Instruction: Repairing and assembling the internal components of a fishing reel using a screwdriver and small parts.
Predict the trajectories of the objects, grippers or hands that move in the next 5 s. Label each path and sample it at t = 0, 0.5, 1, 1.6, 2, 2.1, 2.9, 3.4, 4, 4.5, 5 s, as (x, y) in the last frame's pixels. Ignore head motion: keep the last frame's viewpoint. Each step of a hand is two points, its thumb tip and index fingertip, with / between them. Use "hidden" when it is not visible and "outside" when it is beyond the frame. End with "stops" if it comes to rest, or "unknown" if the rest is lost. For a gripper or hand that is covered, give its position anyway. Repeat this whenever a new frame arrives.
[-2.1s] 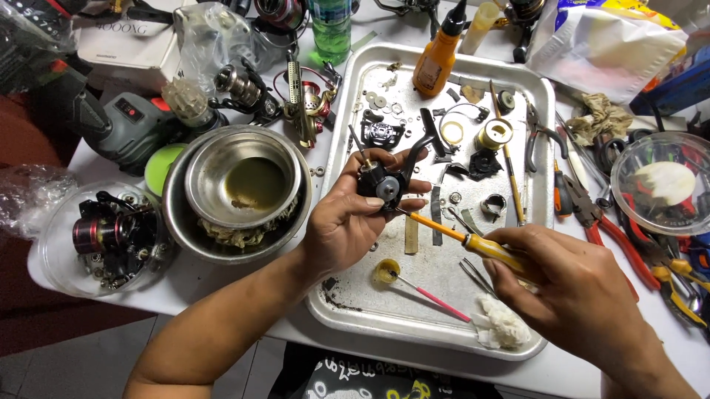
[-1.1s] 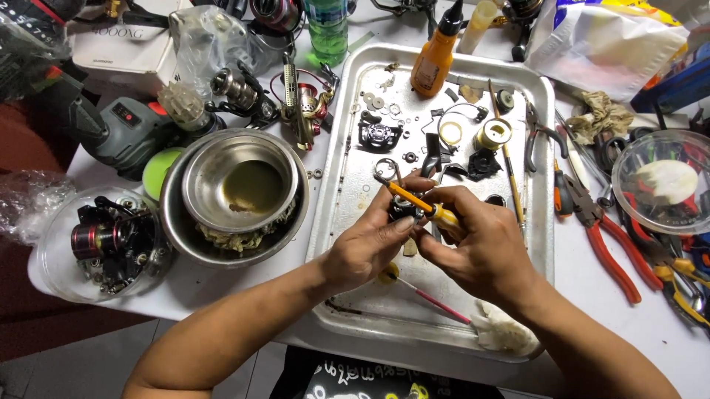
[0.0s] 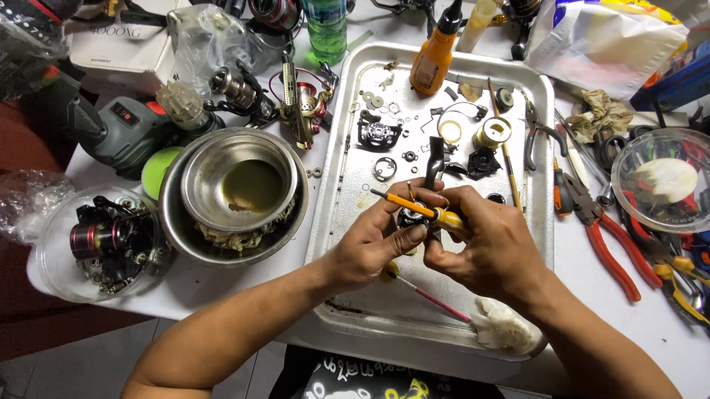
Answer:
black fishing reel body: (414, 214) (416, 212) (414, 215) (417, 220) (417, 219) (418, 219) (421, 222) (417, 215) (389, 194) stops
yellow screwdriver with orange shaft: (443, 218) (446, 212) (445, 217) (445, 216) (453, 216) (454, 214) (451, 216) (451, 207) (474, 234) stops
silver drive gear: hidden hidden hidden hidden (427, 223) (429, 222) (430, 224) (423, 213) (393, 195) stops
left hand: (422, 230)/(441, 206) (416, 222)/(436, 200) (420, 226)/(429, 198) (419, 219)/(431, 197) (413, 216)/(428, 193) (414, 216)/(429, 192) (413, 212)/(433, 193) (407, 202)/(428, 188) (378, 175)/(398, 178) (378, 181)/(396, 181) (377, 182)/(395, 183)
right hand: (432, 239)/(438, 204) (431, 237)/(434, 203) (426, 237)/(430, 205) (430, 231)/(438, 203) (434, 234)/(436, 203) (433, 237)/(435, 205) (433, 240)/(437, 210) (432, 226)/(435, 193) (491, 256)/(479, 228) stops

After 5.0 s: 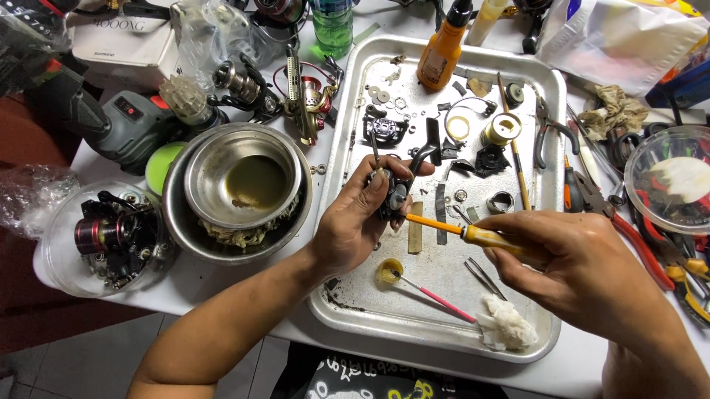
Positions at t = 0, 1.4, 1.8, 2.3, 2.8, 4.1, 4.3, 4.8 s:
right hand: (496, 258)/(483, 230) (480, 258)/(471, 231) (472, 258)/(458, 233) (492, 253)/(516, 197) (514, 223)/(509, 193) (509, 246)/(505, 182) (501, 266)/(512, 190) (506, 260)/(513, 179)

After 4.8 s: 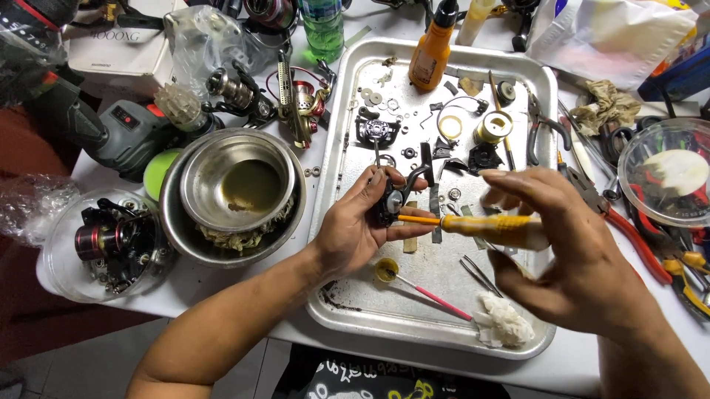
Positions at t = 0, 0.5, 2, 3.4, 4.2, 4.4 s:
black fishing reel body: (388, 204) (390, 205) (408, 224) (399, 207) (382, 192) (387, 196)
yellow screwdriver with orange shaft: (461, 225) (461, 233) (536, 198) (473, 229) (474, 212) (473, 202)
silver drive gear: (394, 202) (395, 204) (412, 224) (403, 206) hidden hidden
left hand: (383, 175)/(398, 181) (380, 174)/(399, 184) (404, 203)/(421, 204) (387, 189)/(406, 183) (402, 202)/(400, 185) (406, 208)/(406, 192)
right hand: (495, 256)/(496, 175) (501, 258)/(492, 236) (524, 195)/(525, 169) (535, 238)/(540, 223) (492, 176)/(487, 182) (489, 166)/(488, 177)

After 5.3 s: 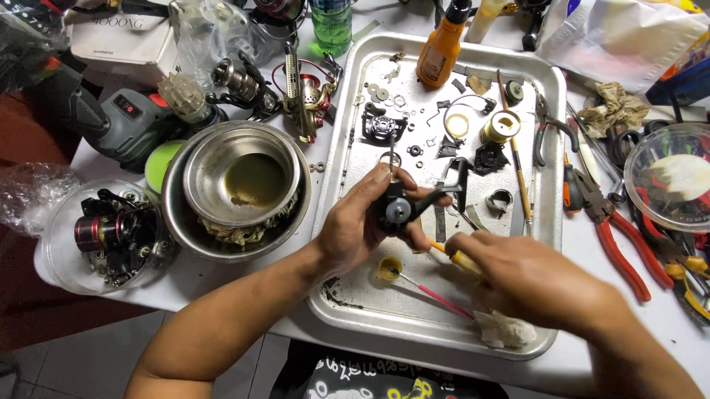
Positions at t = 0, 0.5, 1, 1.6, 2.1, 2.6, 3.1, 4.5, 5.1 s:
black fishing reel body: (396, 209) (416, 257) (421, 265) (415, 233) (414, 234) (416, 222) (421, 221) (419, 223) (420, 250)
silver drive gear: (398, 209) (418, 257) (424, 265) (422, 247) (421, 233) (423, 223) (434, 229) (433, 229) (431, 256)
left hand: (385, 172)/(411, 187) (428, 219)/(443, 244) (438, 229)/(448, 250) (417, 198)/(434, 211) (415, 197)/(432, 210) (411, 200)/(426, 199) (417, 211)/(428, 200) (416, 213)/(428, 201) (427, 225)/(441, 228)
right hand: (482, 292)/(455, 260) (490, 197)/(479, 189) (460, 190)/(455, 169) (429, 245)/(440, 228) (424, 245)/(436, 225) (418, 240)/(434, 209) (424, 235)/(436, 215) (425, 234)/(437, 213) (456, 226)/(465, 208)

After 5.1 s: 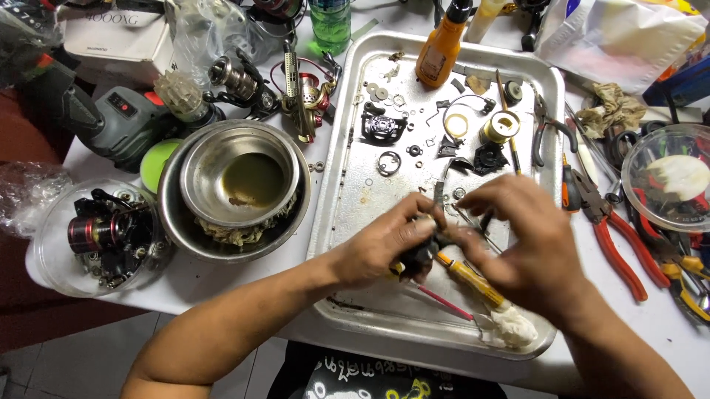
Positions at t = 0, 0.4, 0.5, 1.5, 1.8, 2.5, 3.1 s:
black fishing reel body: (420, 250) (430, 268) (428, 263) (416, 219) (404, 210) (390, 201) (394, 210)
silver drive gear: (432, 257) (430, 272) (428, 267) (434, 228) (459, 211) (443, 221) (442, 222)
left hand: (429, 226)/(441, 228) (441, 244)/(456, 244) (437, 236)/(453, 238) (410, 207)/(424, 194) (391, 192)/(411, 186) (424, 224)/(408, 171) (428, 229)/(412, 181)
right hand: (457, 226)/(466, 209) (470, 196)/(459, 205) (465, 198)/(453, 179) (433, 237)/(446, 215) (462, 235)/(461, 199) (445, 241)/(445, 205) (447, 239)/(441, 210)

